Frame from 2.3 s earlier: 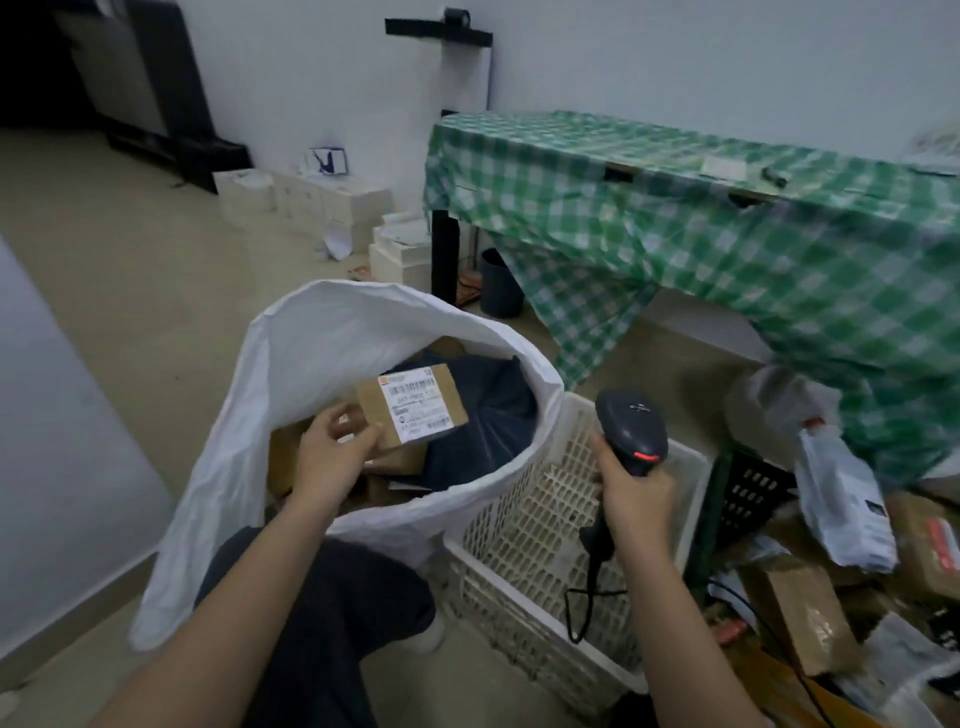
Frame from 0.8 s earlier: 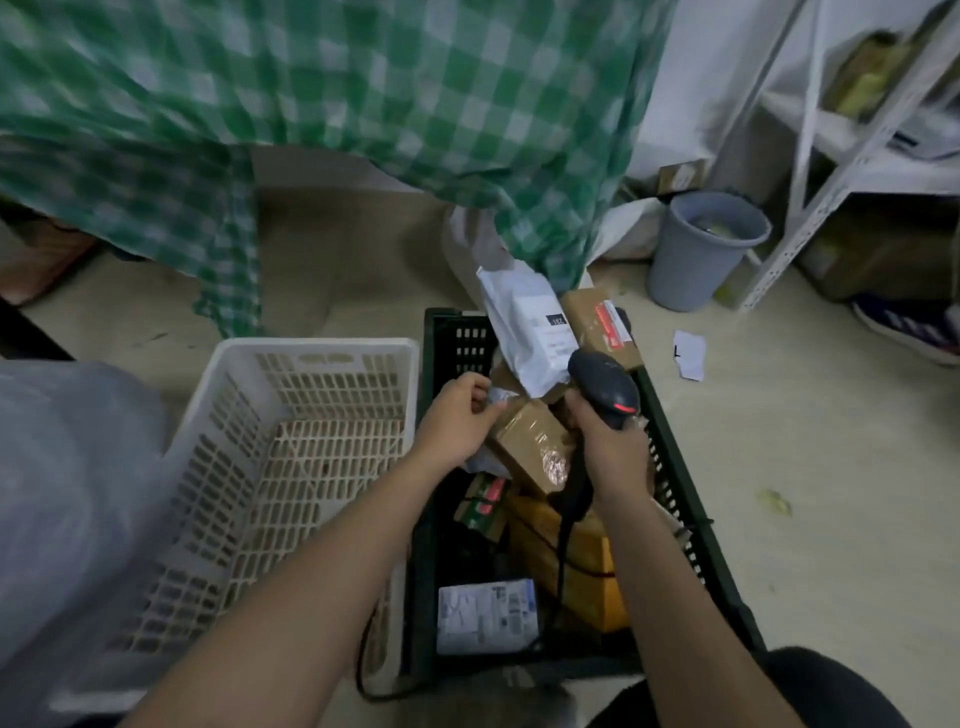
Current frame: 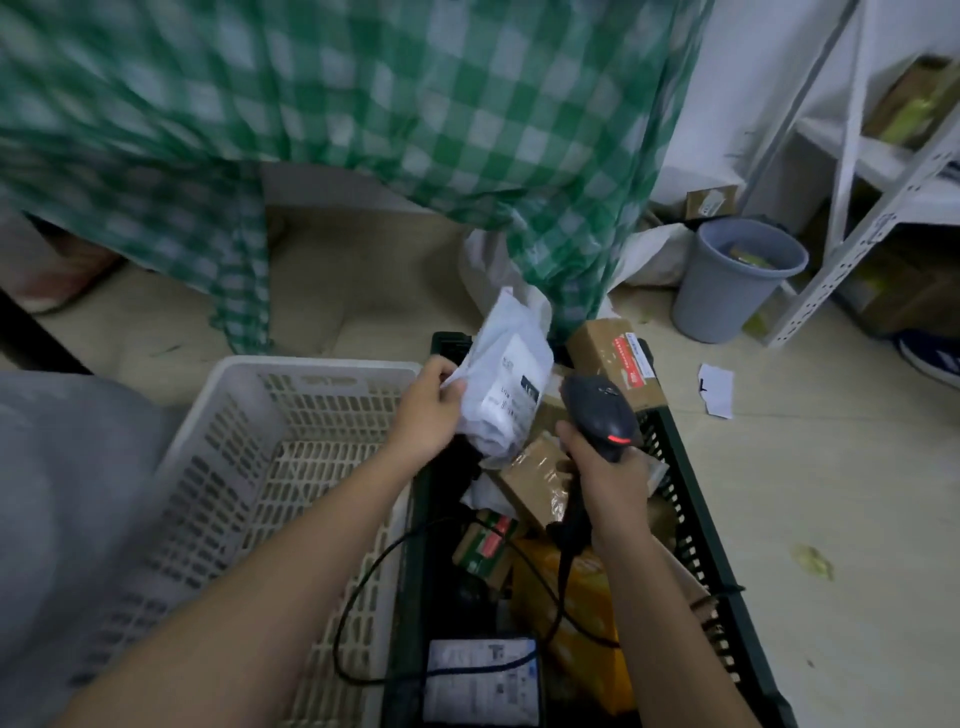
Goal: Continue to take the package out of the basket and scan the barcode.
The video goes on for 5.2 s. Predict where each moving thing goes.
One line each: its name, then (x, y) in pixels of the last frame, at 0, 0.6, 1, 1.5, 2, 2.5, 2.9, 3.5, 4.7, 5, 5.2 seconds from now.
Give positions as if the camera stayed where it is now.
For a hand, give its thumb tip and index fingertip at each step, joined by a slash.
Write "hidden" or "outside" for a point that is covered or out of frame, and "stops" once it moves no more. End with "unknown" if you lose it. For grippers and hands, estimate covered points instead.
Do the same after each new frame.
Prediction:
black handheld barcode scanner: (597, 420) (227, 553) (270, 500) (210, 540) (157, 677) (92, 706) outside outside outside outside (56, 562)
white plastic mailer marked 231: (502, 378) (179, 684) (144, 624) (78, 650) (93, 577) (35, 603) outside outside outside outside outside
left hand: (460, 377)/(461, 386) (180, 603)/(159, 615) outside outside outside outside unknown
right hand: (557, 426)/(567, 433) (184, 642)/(200, 603) (193, 547)/(221, 540) (157, 588)/(189, 582) outside outside outside outside outside outside (1, 600)/(35, 604)

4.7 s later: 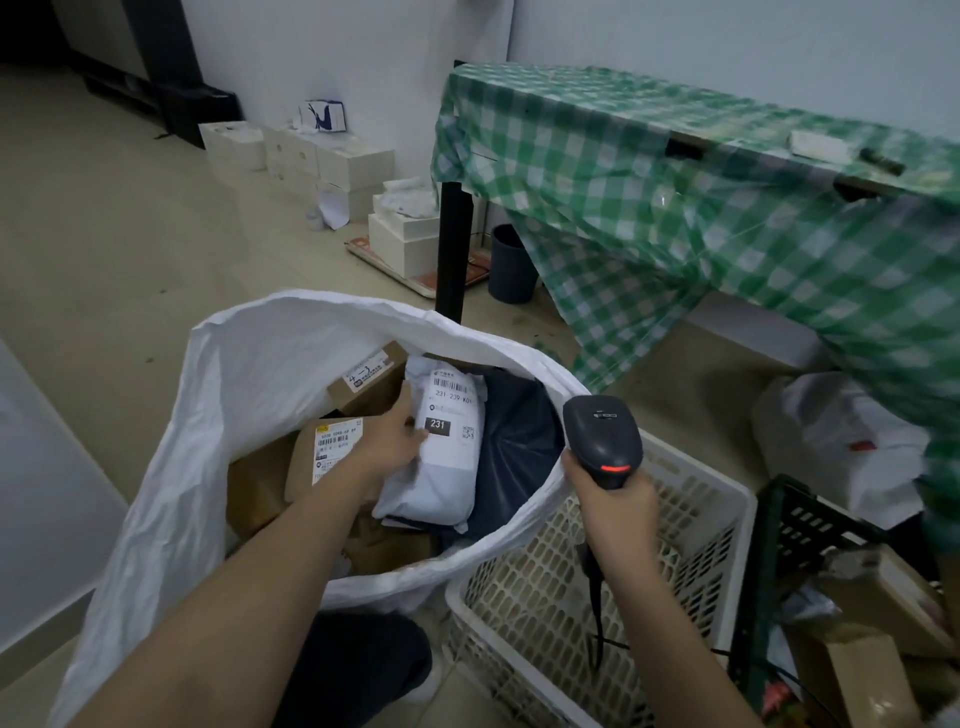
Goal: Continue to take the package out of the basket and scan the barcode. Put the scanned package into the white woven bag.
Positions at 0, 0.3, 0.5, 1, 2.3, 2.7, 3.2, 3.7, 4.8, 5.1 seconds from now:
black handheld barcode scanner: (602, 443) (646, 481) (729, 549) outside outside (954, 634) (948, 673) outside outside (926, 654)
long cardboard box with red sticker: outside outside outside outside (893, 581) (766, 551) (726, 547) (728, 543) (735, 594) (700, 581)
left hand: (429, 427)/(411, 372) (447, 428)/(441, 408) (556, 476)/(553, 468) (827, 611)/(815, 588) (956, 606)/(914, 571) (844, 608)/(771, 536) (800, 642)/(678, 518) (810, 624)/(704, 516) (774, 704)/(756, 572) (720, 608)/(665, 537)
right hand: (567, 454)/(580, 460) (609, 489)/(619, 499) (686, 550)/(703, 564) (948, 713)/outside outside (894, 637)/(892, 622) (855, 665)/(874, 642) (895, 679)/(926, 650) (912, 680)/(949, 660) (859, 662)/(880, 633)

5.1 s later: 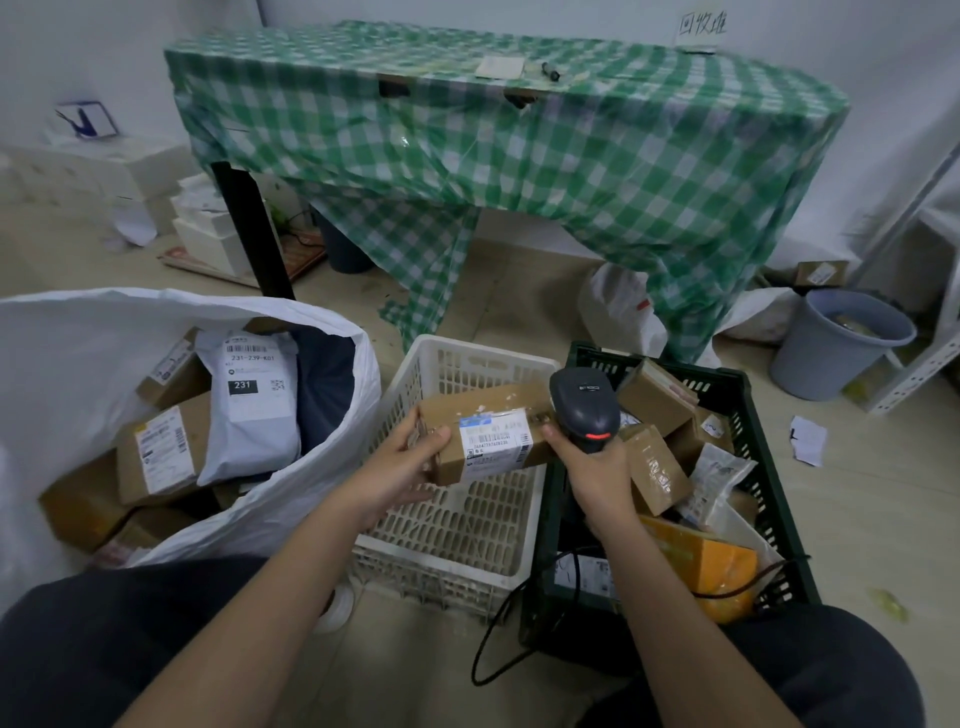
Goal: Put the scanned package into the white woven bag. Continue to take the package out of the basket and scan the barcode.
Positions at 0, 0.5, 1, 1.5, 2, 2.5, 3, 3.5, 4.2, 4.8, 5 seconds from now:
black handheld barcode scanner: (583, 408) (524, 451) (510, 455) (443, 409) (351, 344) (314, 292) (447, 368) (687, 447) (698, 437) (706, 428) (646, 424)
long cardboard box with red sticker: (486, 431) (462, 392) (461, 388) (335, 391) (195, 372) (259, 322) (252, 324) stops
cardboard box wrapped in glossy tape: (654, 468) (654, 468) (654, 468) (654, 468) (654, 468) (654, 468) (654, 468) (654, 468) (644, 466) (617, 436) (566, 447)
left hand: (450, 428)/(428, 402) (433, 407)/(406, 374) (430, 406)/(402, 372) (283, 428)/(233, 396) (153, 386)/(84, 382) (220, 336)/(189, 317) (309, 363)/(303, 338) (575, 416)/(568, 407) (637, 449)/(622, 438) (616, 447)/(586, 398) (561, 476)/(536, 409)
right hand: (546, 429)/(564, 408) (501, 476)/(524, 503) (496, 486)/(518, 511) (420, 439)/(436, 461) (328, 366)/(337, 386) (286, 312)/(306, 298) (420, 384)/(429, 395) (660, 451)/(672, 461) (678, 440)/(681, 449) (677, 427)/(684, 435) (619, 431)/(633, 428)

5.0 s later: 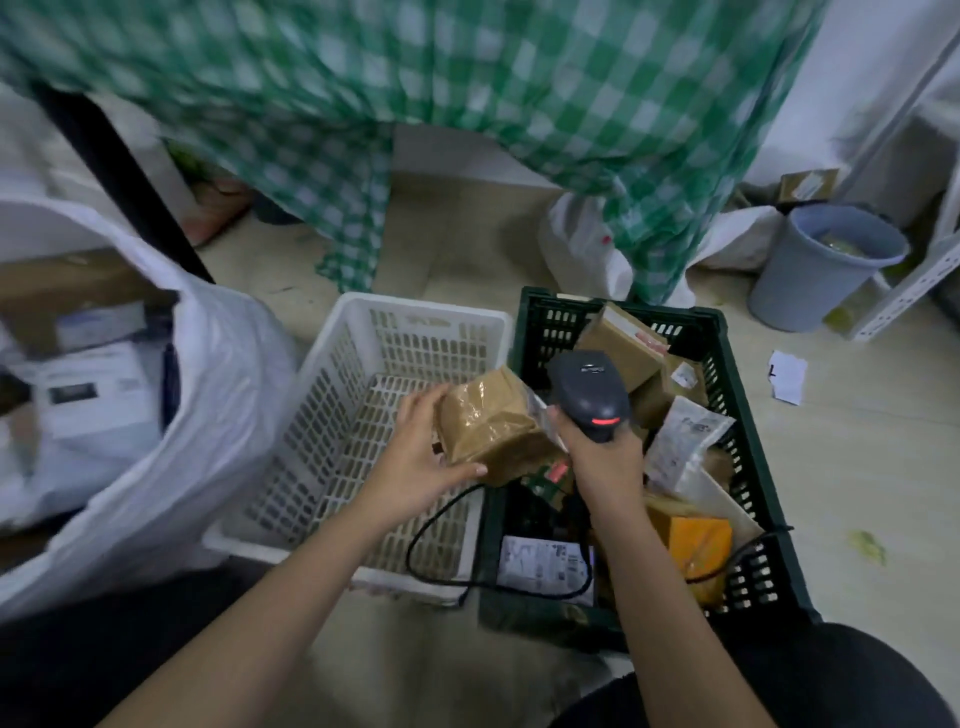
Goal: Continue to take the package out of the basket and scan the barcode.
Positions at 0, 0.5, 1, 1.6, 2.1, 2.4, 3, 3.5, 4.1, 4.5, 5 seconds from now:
black handheld barcode scanner: (588, 396) (459, 496) (450, 515) (406, 511) (411, 504) (395, 489) (369, 484) (338, 503) (350, 502) (285, 454) (160, 294)
cardboard box wrapped in glossy tape: (498, 425) (401, 551) (386, 558) (348, 571) (341, 569) (334, 548) (298, 493) (283, 468) (279, 463) (190, 459) outside
large white woven bag: (127, 398) (127, 398) (127, 398) (127, 398) (127, 398) (127, 398) (127, 398) (127, 398) (127, 398) (127, 398) (16, 462)
left hand: (486, 469)/(453, 384) (390, 621)/(370, 521) (396, 588)/(360, 541) (322, 633)/(310, 550) (291, 546)/(303, 542) (253, 557)/(260, 559) (245, 475)/(239, 443) (235, 428)/(254, 386) (231, 420)/(247, 370) (119, 426)/(115, 370) outside
right hand: (554, 407)/(572, 402) (427, 529)/(451, 513) (422, 548)/(435, 537) (364, 568)/(390, 544) (375, 552)/(408, 520) (355, 527)/(401, 500) (339, 534)/(371, 496) (288, 591)/(341, 528) (321, 562)/(364, 563) (245, 520)/(287, 526) (112, 336)/(166, 353)

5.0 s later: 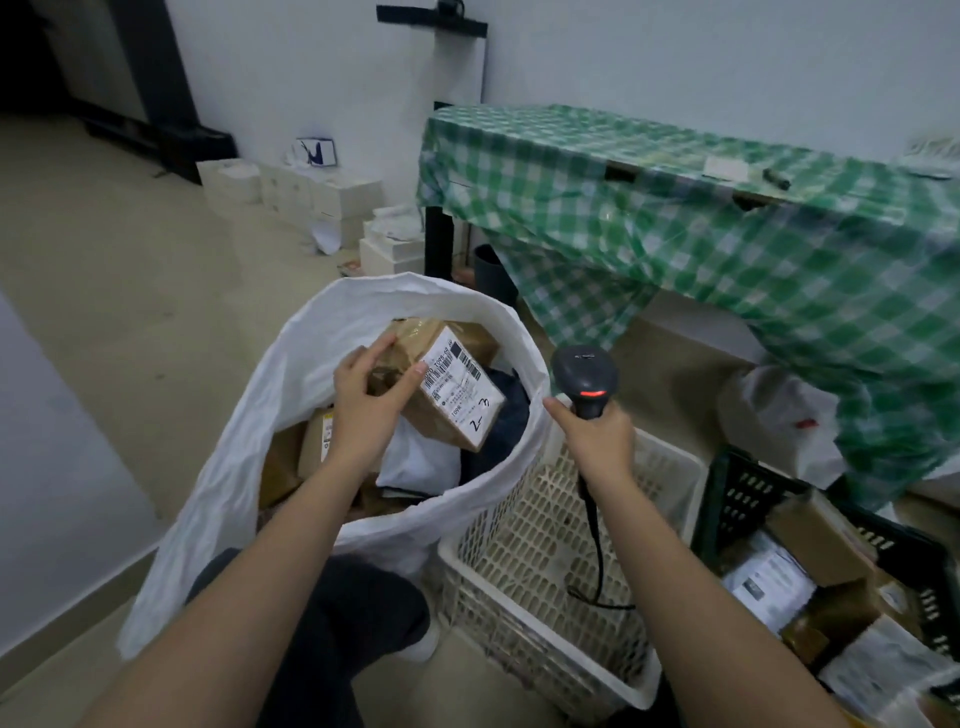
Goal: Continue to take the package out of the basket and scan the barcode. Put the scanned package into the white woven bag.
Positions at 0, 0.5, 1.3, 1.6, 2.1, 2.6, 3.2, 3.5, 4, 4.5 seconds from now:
black handheld barcode scanner: (583, 381) (571, 346) (504, 345) (476, 345) (483, 253) (506, 162) (596, 263) (614, 282) (648, 336) (898, 566)
cardboard box wrapped in glossy tape: (441, 384) (473, 392) (389, 328) stops
large white woven bag: (367, 435) (378, 410) (361, 410) (363, 415) (367, 368) (371, 330) (393, 371) (403, 377) (383, 374) (383, 374)
left hand: (424, 361)/(400, 332) (464, 398)/(456, 361) (297, 379)/(272, 348) (251, 407)/(224, 398) (260, 263)/(263, 281) (245, 120)/(254, 132) (286, 210)/(286, 213) (307, 237)/(303, 222) (456, 282)/(464, 241) (745, 483)/(752, 466)
right hand: (546, 395)/(565, 415) (539, 378)/(554, 381) (483, 376)/(494, 364) (457, 375)/(471, 365) (456, 283)/(473, 279) (470, 199)/(495, 190) (563, 295)/(589, 289) (588, 326)/(603, 314) (614, 370)/(629, 371) (846, 588)/(853, 587)

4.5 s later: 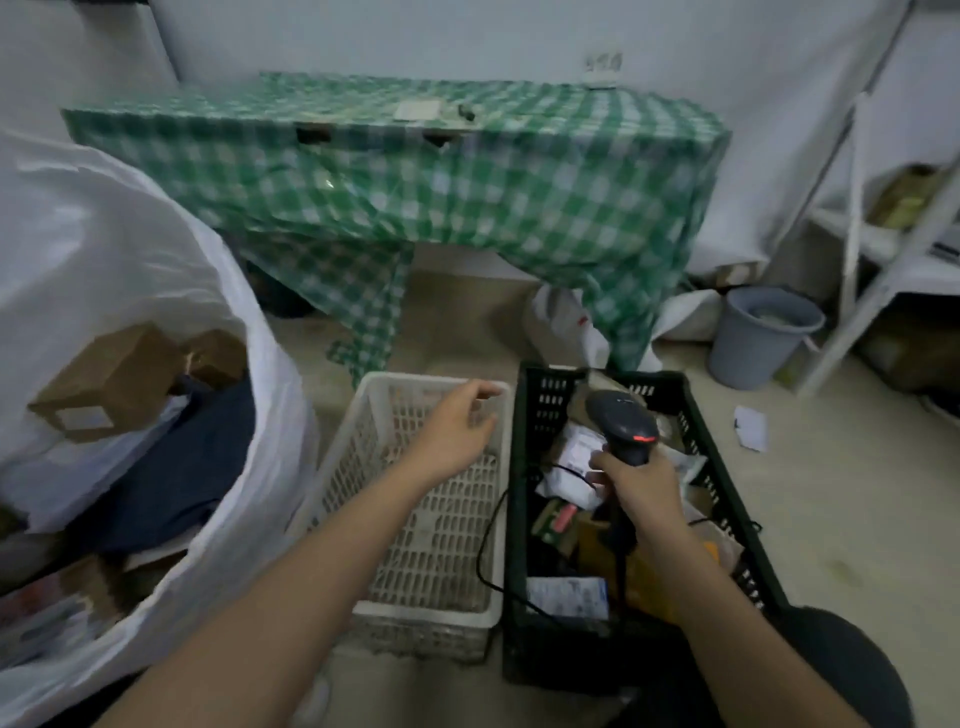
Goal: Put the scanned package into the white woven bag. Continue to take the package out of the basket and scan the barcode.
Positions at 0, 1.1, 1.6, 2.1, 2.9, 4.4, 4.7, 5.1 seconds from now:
black handheld barcode scanner: (621, 426) (654, 401) (624, 412) (510, 498) (435, 535) (461, 493) (480, 498) (483, 492)
small cardboard box with red and white tape: (597, 395) (611, 403) (544, 414) (473, 561) (406, 591) (398, 519) (416, 503) (415, 503)
left hand: (494, 409)/(500, 391) (598, 388)/(593, 392) (554, 437)/(523, 388) (470, 608)/(442, 517) (398, 646)/(362, 554) (379, 527)/(373, 503) (391, 513)/(384, 486) (390, 513)/(383, 487)
right hand: (594, 460)/(600, 457) (638, 409)/(649, 411) (596, 424)/(608, 420) (491, 536)/(511, 508) (419, 584)/(442, 545) (464, 528)/(473, 508) (492, 530)/(502, 526) (503, 526)/(517, 528)

